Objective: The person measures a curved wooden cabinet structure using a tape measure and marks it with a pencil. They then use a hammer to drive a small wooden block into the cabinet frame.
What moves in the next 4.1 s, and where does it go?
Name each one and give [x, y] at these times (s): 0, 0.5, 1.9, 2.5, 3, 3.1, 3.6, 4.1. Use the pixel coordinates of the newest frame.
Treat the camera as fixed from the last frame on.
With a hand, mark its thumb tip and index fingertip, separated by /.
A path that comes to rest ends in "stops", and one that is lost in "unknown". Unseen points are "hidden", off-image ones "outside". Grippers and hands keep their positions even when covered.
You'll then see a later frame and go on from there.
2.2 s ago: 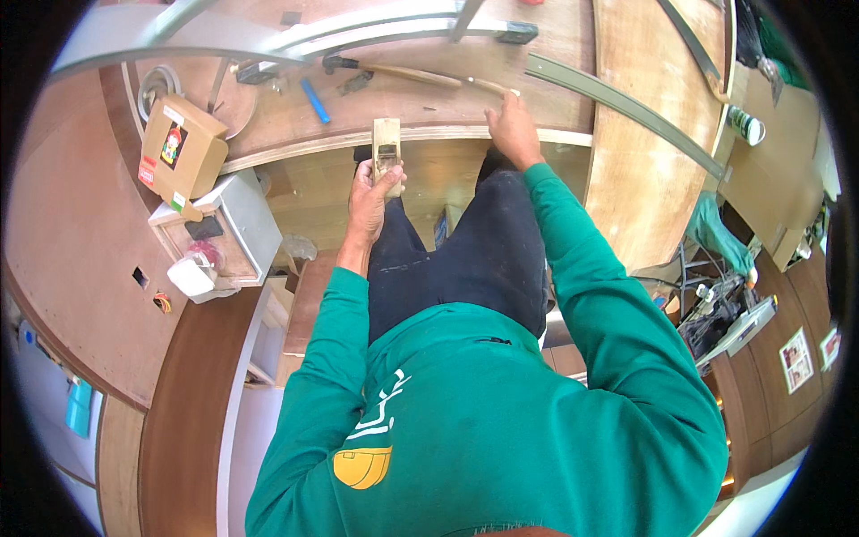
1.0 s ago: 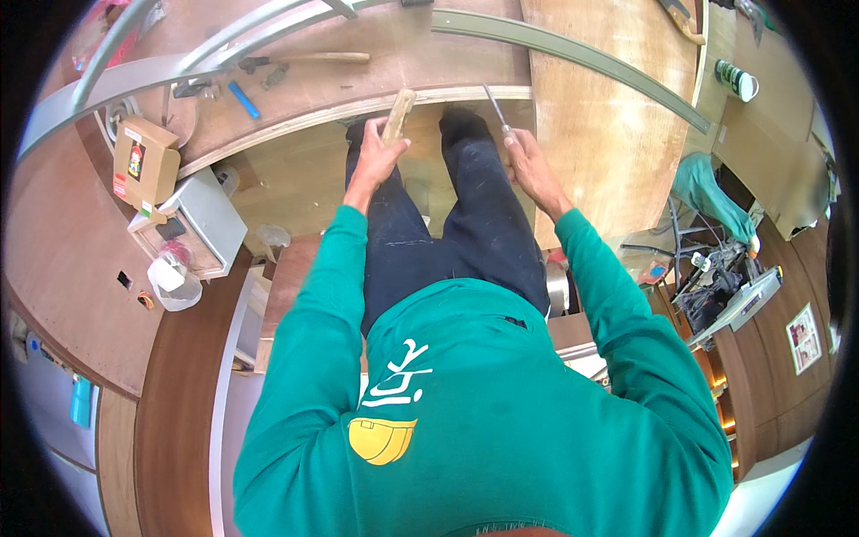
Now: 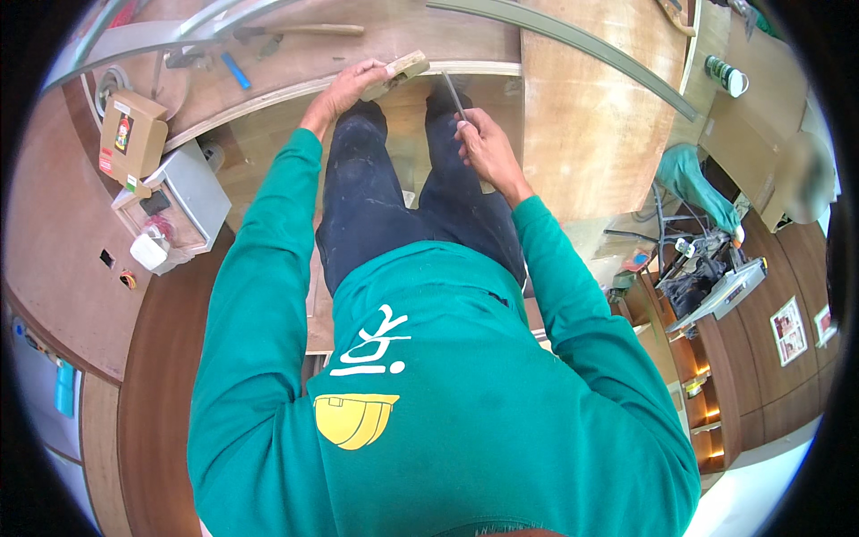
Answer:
small wooden hand plane: [395, 75] [401, 62] [404, 51] [403, 52] [399, 42] stops
wooden-handled chisel: [464, 119] [449, 89] [420, 59] [419, 52] [418, 41] [428, 45] [415, 51] [411, 51]
left hand: [390, 76]/[389, 69] [404, 76]/[392, 51] [408, 62]/[401, 39] [409, 57]/[395, 43] [402, 52]/[387, 31] [404, 54]/[388, 31] stops
right hand: [463, 124]/[456, 121] [453, 95]/[453, 96] [423, 67]/[430, 69] [427, 65]/[436, 73] [425, 45]/[430, 48] [435, 49]/[442, 55] [423, 56]/[431, 59] [421, 59]/[425, 59]

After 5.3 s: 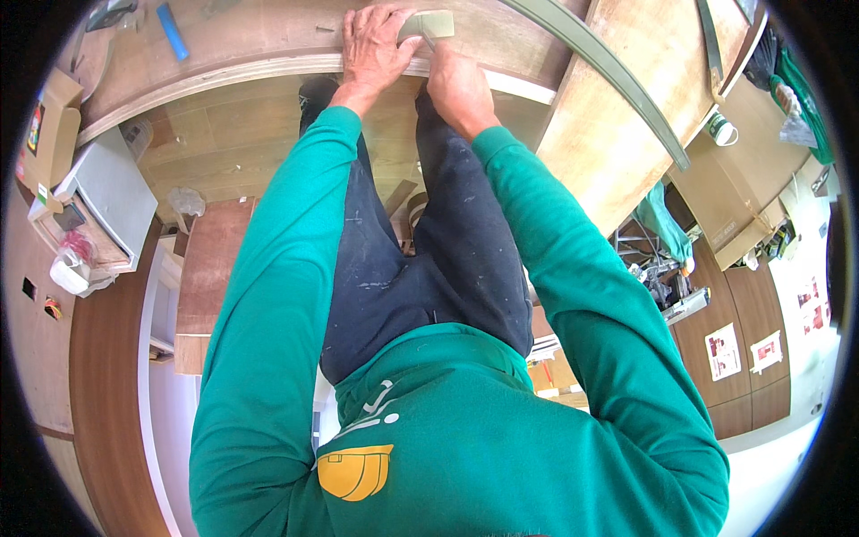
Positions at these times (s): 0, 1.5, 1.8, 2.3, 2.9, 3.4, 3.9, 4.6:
left hand: [424, 39]/[417, 10] [414, 44]/[414, 12] [419, 43]/[416, 13] [423, 47]/[416, 20] [426, 51]/[406, 26] stops
right hand: [438, 64]/[440, 59] [431, 54]/[436, 53] [449, 53]/[453, 46] [446, 60]/[451, 60] [444, 49]/[450, 55] stops

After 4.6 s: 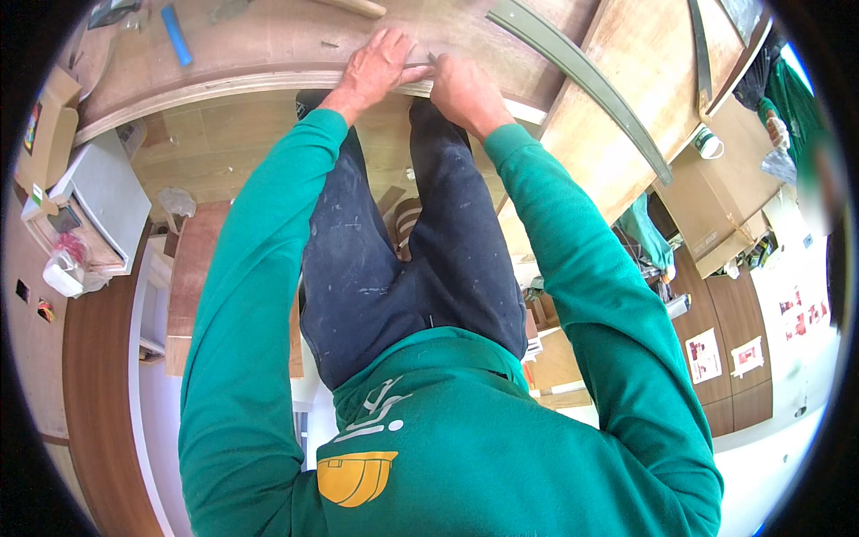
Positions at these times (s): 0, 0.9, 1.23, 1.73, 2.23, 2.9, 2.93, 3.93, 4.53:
wooden-handled chisel: [434, 60] [435, 59] [437, 61] [436, 62] [434, 62] [433, 60] [435, 60] [433, 57] [490, 126]
right hand: [441, 75]/[445, 75] [447, 70]/[447, 70] [445, 70]/[447, 74] [454, 72]/[451, 73] [448, 75]/[446, 71] [446, 72]/[445, 69] [444, 73]/[445, 70] [445, 72]/[445, 71] [477, 84]/[477, 97]

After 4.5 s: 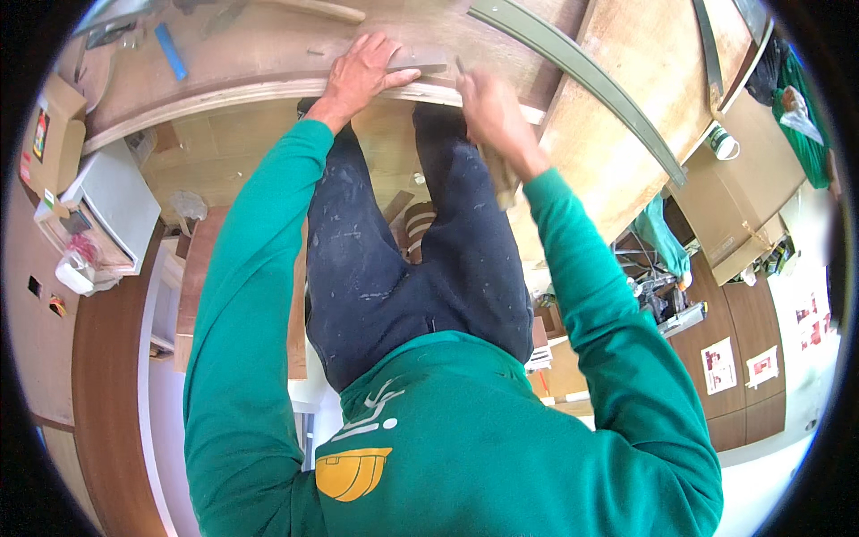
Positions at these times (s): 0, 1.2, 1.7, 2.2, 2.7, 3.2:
wooden-handled chisel: [481, 128] [477, 134] [440, 115] [437, 113] [447, 109] [444, 111]
right hand: [465, 84]/[467, 98] [473, 133]/[465, 129] [438, 100]/[429, 81] [434, 99]/[424, 80] [440, 94]/[428, 78] [437, 93]/[429, 76]

